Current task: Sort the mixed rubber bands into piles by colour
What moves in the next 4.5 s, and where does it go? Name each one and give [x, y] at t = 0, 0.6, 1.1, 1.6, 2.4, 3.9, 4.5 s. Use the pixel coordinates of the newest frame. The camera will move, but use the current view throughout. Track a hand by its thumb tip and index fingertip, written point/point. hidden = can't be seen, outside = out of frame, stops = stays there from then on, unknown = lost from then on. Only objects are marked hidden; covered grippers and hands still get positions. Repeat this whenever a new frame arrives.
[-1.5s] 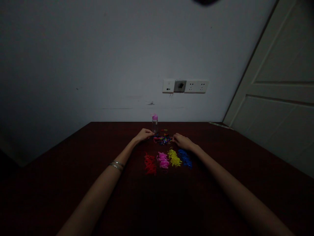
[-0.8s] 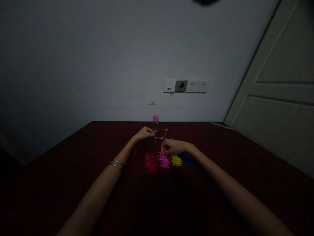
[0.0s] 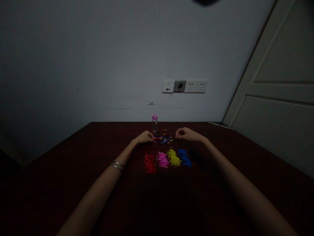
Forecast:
pink rubber band: [155, 141] [160, 152] hidden hidden hidden hidden hidden
black rubber band: hidden hidden [169, 142] [170, 139] [185, 138] hidden hidden
left hand: [153, 141]/[154, 142] [159, 152]/[160, 153] [159, 139]/[160, 140] [158, 137]/[159, 138] [163, 140]/[164, 141] [171, 139]/[172, 140] [171, 144]/[173, 145]
right hand: [177, 138]/[177, 138] [175, 142]/[173, 142] [170, 143]/[170, 143] [172, 140]/[171, 140] [186, 138]/[186, 138] [188, 139]/[187, 140] [188, 140]/[187, 140]

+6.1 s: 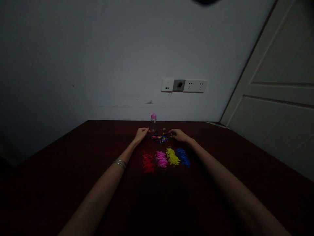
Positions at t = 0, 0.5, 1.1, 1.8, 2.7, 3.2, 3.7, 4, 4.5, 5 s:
red rubber band: hidden [164, 132] [152, 147] hidden hidden hidden hidden hidden hidden hidden
red rubber band: hidden hidden hidden [152, 138] [146, 147] hidden hidden hidden hidden hidden
blue rubber band: hidden hidden hidden hidden hidden hidden hidden [167, 137] [167, 137] [176, 142]
left hand: [149, 128]/[150, 132] [149, 128]/[150, 132] [149, 129]/[150, 133] [152, 138]/[151, 138] [145, 144]/[146, 143] [149, 141]/[147, 142] [148, 132]/[147, 136] stops
right hand: [171, 137]/[168, 134] [168, 136]/[165, 134] [159, 149]/[152, 148] [192, 136]/[190, 135] [192, 137]/[190, 136] [192, 137]/[189, 136] [176, 138]/[173, 137] [171, 139]/[167, 137] [171, 138]/[167, 137] [180, 143]/[176, 141]

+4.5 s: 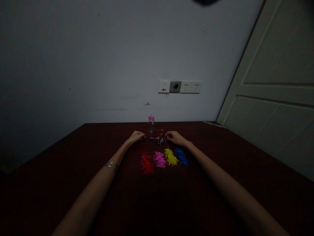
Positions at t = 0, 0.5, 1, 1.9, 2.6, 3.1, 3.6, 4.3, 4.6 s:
blue rubber band: [165, 138] [174, 142] hidden hidden hidden hidden hidden hidden hidden
pink rubber band: hidden hidden hidden [157, 140] [155, 137] [162, 138] [162, 138] [165, 137] [161, 147]
left hand: [146, 134]/[145, 138] [145, 134]/[145, 138] [145, 135]/[145, 138] [156, 144]/[157, 143] [153, 136]/[154, 137] [159, 137]/[160, 139] [160, 139]/[161, 140] [158, 138]/[159, 138] [155, 135]/[156, 136]
right hand: [169, 139]/[165, 138] [178, 143]/[174, 142] [183, 144]/[180, 142] [185, 142]/[183, 141] [185, 141]/[183, 140] [165, 140]/[164, 134] [163, 141]/[161, 138] [165, 139]/[164, 138] [163, 145]/[161, 144]

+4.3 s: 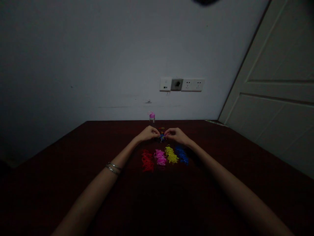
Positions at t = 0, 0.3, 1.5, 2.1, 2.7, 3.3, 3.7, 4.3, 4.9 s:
blue rubber band: [160, 136] [157, 133] [176, 144] hidden hidden hidden hidden hidden hidden
pink rubber band: [166, 135] [161, 145] hidden hidden hidden hidden hidden hidden hidden
black rubber band: hidden hidden hidden hidden hidden [166, 136] [162, 137] [172, 137] hidden
left hand: [158, 136]/[160, 136] [156, 133]/[156, 134] [173, 143]/[175, 145] [159, 130]/[158, 134] [146, 128]/[147, 133] [146, 128]/[146, 133] [146, 128]/[146, 133] [149, 132]/[149, 134] [150, 137]/[151, 137]
right hand: [166, 137]/[164, 136] [164, 143]/[162, 142] [186, 135]/[185, 135] [187, 136]/[185, 136] [176, 136]/[174, 135] [169, 138]/[165, 137] [166, 142]/[161, 139] [176, 138]/[172, 138] [189, 137]/[186, 136]

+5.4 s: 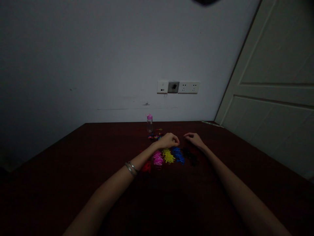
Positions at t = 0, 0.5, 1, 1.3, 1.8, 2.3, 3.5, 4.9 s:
black rubber band: [179, 145] [190, 152] hidden hidden hidden hidden hidden hidden
black rubber band: hidden hidden hidden hidden hidden [161, 140] [187, 143] hidden
left hand: [177, 145]/[179, 145] [189, 151]/[190, 151] [161, 135]/[160, 137] [146, 133]/[146, 137] [144, 131]/[145, 136] [144, 131]/[145, 136] [146, 135]/[147, 136] [183, 146]/[184, 146]
right hand: [187, 138]/[184, 137] [186, 138]/[184, 138] [186, 138]/[184, 138] [186, 138]/[184, 138] [171, 140]/[168, 139] [163, 143]/[159, 141] [188, 141]/[186, 141] [189, 142]/[186, 142]

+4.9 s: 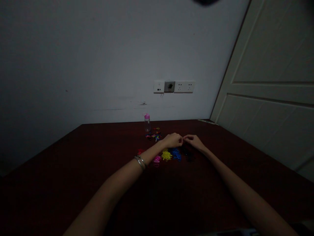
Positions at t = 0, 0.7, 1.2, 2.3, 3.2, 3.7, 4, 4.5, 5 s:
black rubber band: hidden hidden hidden [160, 138] [179, 137] hidden hidden hidden hidden
black rubber band: hidden hidden hidden hidden hidden [149, 138] [149, 136] [155, 135] [182, 143]
left hand: [180, 144]/[181, 144] [142, 128]/[143, 133] [138, 128]/[139, 135] [138, 129]/[139, 135] [148, 138]/[149, 137] [148, 139]/[150, 138] [148, 138]/[149, 137] [155, 135]/[155, 135] [180, 143]/[182, 142]
right hand: [185, 140]/[183, 140] [185, 140]/[183, 141] [168, 139]/[166, 139] [160, 138]/[160, 139] [179, 136]/[179, 137] stops

